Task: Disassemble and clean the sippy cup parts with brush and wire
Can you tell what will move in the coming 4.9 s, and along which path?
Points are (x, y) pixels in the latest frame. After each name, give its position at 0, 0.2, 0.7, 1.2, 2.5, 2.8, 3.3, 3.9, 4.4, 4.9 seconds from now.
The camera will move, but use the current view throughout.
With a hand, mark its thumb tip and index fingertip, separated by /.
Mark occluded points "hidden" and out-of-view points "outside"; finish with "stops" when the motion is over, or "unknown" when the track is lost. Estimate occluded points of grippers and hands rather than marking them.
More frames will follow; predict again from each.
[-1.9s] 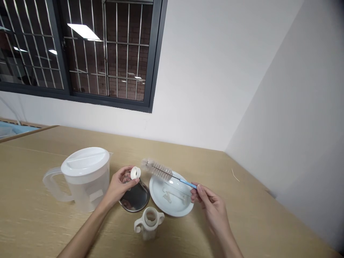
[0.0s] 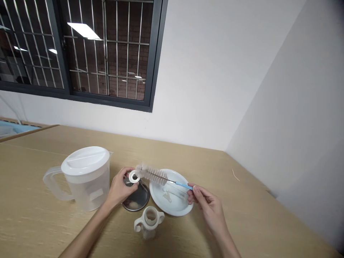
bottle brush with blue handle: (164, 178) (162, 180) (164, 179) (161, 181) (158, 183) (159, 183) (170, 175) (170, 175) (165, 177) (164, 177)
left hand: (135, 182)/(135, 172) (135, 182)/(135, 172) (135, 180)/(129, 168) (132, 182)/(130, 168) (129, 185)/(131, 168) (129, 184)/(130, 167) (134, 180)/(134, 170) (136, 180)/(134, 169) (140, 182)/(137, 171) (141, 184)/(138, 172)
right hand: (194, 188)/(188, 185) (192, 190)/(186, 186) (192, 189)/(187, 186) (189, 191)/(184, 185) (185, 194)/(182, 187) (186, 192)/(181, 190) (196, 186)/(192, 193) (196, 186)/(192, 190) (193, 190)/(187, 187) (192, 190)/(186, 186)

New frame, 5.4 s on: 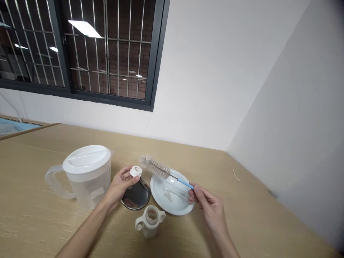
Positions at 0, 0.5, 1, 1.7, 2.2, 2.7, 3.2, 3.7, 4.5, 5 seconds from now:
bottle brush with blue handle: (168, 173) (167, 174) (166, 176) (168, 174) (171, 172) (174, 170) (174, 170) (189, 165) (200, 161) (199, 162)
small white cup cap: (136, 171) (135, 167) (136, 168) (138, 171) (136, 170) (134, 181) (129, 186) (129, 187) stops
left hand: (138, 177)/(136, 168) (132, 168)/(137, 170) (133, 170)/(137, 171) (138, 177)/(137, 166) (138, 176)/(135, 166) (135, 185)/(136, 175) (129, 189)/(126, 182) (135, 176)/(132, 184) (160, 196)/(170, 191) (162, 195)/(169, 187)
right hand: (195, 188)/(189, 184) (195, 189)/(189, 184) (195, 189)/(188, 184) (195, 188)/(190, 184) (198, 187)/(192, 183) (201, 186)/(196, 182) (200, 186)/(195, 182) (210, 183)/(206, 182) (222, 183)/(214, 182) (222, 183)/(214, 182)

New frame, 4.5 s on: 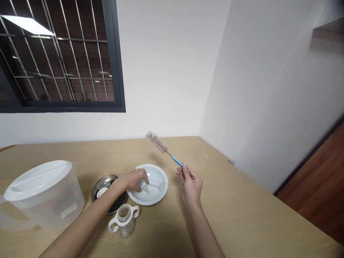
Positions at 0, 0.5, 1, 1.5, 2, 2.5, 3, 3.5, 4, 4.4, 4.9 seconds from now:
bottle brush with blue handle: (167, 151) (166, 152) (150, 162) (139, 173) (140, 173) (138, 173) (139, 172) (138, 173) stops
clear silicone spout: (145, 188) (144, 186) (120, 176) (114, 176) (115, 177) (114, 177) (111, 175) stops
left hand: (139, 193)/(149, 185) (141, 191)/(147, 182) (122, 179)/(119, 173) (117, 181)/(112, 171) (116, 182)/(111, 171) (117, 182)/(112, 172) (113, 179)/(107, 171) (113, 179)/(108, 171) (113, 179)/(110, 173) (113, 180)/(109, 175) (113, 180)/(109, 176)
right hand: (184, 165)/(181, 166) (184, 165)/(180, 166) (171, 169)/(167, 169) (162, 176)/(160, 174) (162, 176)/(160, 174) (161, 176)/(159, 175) stops

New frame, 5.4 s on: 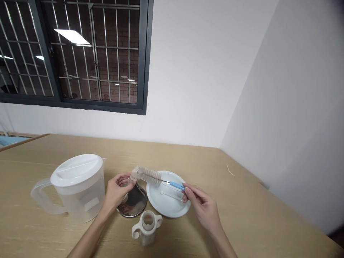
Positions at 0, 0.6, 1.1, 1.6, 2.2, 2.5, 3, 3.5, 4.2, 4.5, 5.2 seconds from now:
bottle brush with blue handle: (160, 180) (162, 179) (163, 179) (163, 178) (164, 177) (165, 176) (164, 177) (165, 177) (165, 175) (166, 175) (169, 172)
clear silicone spout: (134, 176) (132, 179) (133, 179) (133, 180) (132, 178) (132, 179) (136, 177) (135, 178) (134, 176) (132, 175) (132, 188)
left hand: (135, 181)/(131, 176) (135, 182)/(131, 177) (135, 182)/(130, 177) (135, 182)/(130, 177) (134, 182)/(130, 174) (135, 183)/(133, 174) (135, 182)/(132, 174) (135, 183)/(133, 175) (134, 180)/(133, 174) (133, 179)/(130, 173) (131, 190)/(130, 184)
right hand: (187, 190)/(182, 185) (187, 189)/(183, 185) (188, 188)/(183, 184) (188, 188)/(183, 184) (191, 187)/(186, 182) (192, 186)/(187, 182) (190, 188)/(186, 183) (190, 186)/(186, 183) (192, 187)/(187, 182) (193, 186)/(189, 182) (196, 184)/(192, 181)

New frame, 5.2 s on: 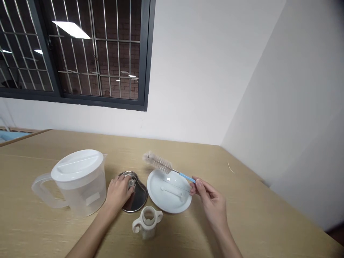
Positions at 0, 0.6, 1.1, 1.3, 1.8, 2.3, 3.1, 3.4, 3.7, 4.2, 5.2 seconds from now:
bottle brush with blue handle: (170, 168) (173, 167) (179, 165) (186, 163) (197, 163) (194, 175) (201, 210) (199, 204) stops
clear straw with round collar and weight: (173, 193) (173, 193) (173, 193) (173, 193) (173, 193) (173, 193) (173, 193) (179, 195) (180, 195) (161, 174) (138, 180)
thin wire straw brush: hidden hidden (178, 187) (178, 187) (178, 187) (178, 187) (184, 189) (186, 190) (188, 190) (184, 186) (161, 159)
left hand: (131, 185)/(131, 180) (134, 179)/(133, 178) (126, 172)/(125, 181) (129, 175)/(126, 186) (161, 179)/(161, 184) (137, 181)/(136, 188) (173, 199)/(179, 194) (177, 200)/(179, 195) (177, 198)/(179, 196) (168, 175)/(165, 173) (140, 178)/(139, 176)
right hand: (197, 181)/(193, 177) (200, 180)/(196, 177) (203, 179)/(200, 177) (207, 179)/(204, 178) (215, 179)/(209, 178) (206, 182)/(205, 181) (208, 227)/(208, 228) (202, 202)/(198, 198) (197, 192)/(191, 195) (201, 193)/(193, 195) (184, 147)/(182, 150)

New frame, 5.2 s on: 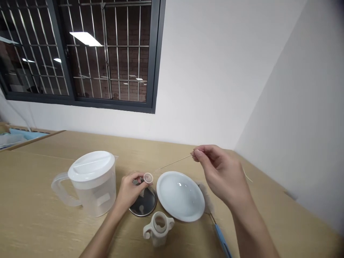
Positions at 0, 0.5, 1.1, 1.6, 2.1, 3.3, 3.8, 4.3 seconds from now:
clear straw with round collar and weight: (147, 183) (147, 183) (150, 189) (151, 189) (149, 185) (154, 191) (150, 186) (153, 188)
thin wire straw brush: (173, 163) (165, 167) (158, 171) (155, 173) (153, 172) (157, 175) (154, 173) (162, 169)
left hand: (149, 181)/(147, 179) (149, 182)/(148, 180) (153, 186)/(151, 185) (156, 187)/(152, 185) (153, 184)/(149, 185) (157, 189)/(156, 190) (154, 184)/(151, 185) (157, 188)/(156, 188)
right hand: (197, 152)/(194, 154) (184, 155)/(181, 156) (165, 159)/(161, 160) (158, 164)/(153, 164) (158, 166)/(152, 168) (162, 164)/(156, 165) (158, 165)/(154, 166) (174, 154)/(171, 154)

